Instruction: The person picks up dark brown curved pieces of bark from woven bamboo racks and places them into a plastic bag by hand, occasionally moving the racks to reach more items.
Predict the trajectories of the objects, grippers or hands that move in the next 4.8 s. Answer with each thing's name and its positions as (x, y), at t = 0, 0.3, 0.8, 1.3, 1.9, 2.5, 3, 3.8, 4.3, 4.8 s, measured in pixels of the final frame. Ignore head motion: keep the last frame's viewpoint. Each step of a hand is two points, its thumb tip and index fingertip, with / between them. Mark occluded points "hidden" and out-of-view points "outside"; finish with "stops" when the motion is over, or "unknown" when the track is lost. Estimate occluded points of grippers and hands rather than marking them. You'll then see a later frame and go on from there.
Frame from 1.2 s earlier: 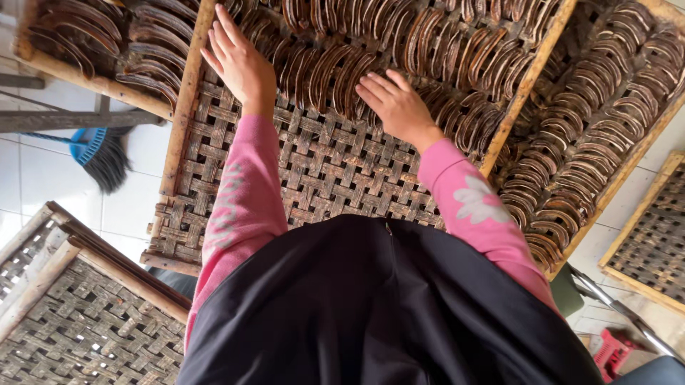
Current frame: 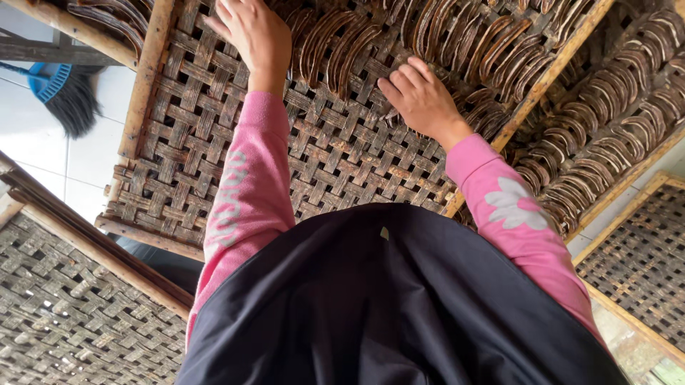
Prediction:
bunch of dark brown curved bark pieces: (310, 45) (305, 35) (302, 29) (294, 16) (303, 20) (307, 48) (327, 168) (462, 311) (477, 346) (481, 331)
bunch of dark brown curved bark pieces: (449, 107) (446, 104) (426, 120) (415, 127) (439, 148) (442, 168) (418, 118) (471, 326) (484, 347) (476, 320)
left hand: (254, 12)/outside (250, 13)/outside (269, 23)/(258, 5) (271, 16)/outside (286, 42)/outside (292, 66)/(267, 24) (334, 178)/(334, 142) (468, 326)/(472, 310) (479, 366)/(480, 353) (490, 349)/(478, 327)
right hand: (403, 88)/(383, 79) (404, 94)/(389, 85) (410, 98)/(391, 94) (430, 115)/(411, 112) (456, 136)/(439, 127) (442, 164)/(453, 150) (428, 132)/(432, 114) (451, 334)/(459, 320) (472, 351)/(478, 345) (475, 318)/(475, 316)

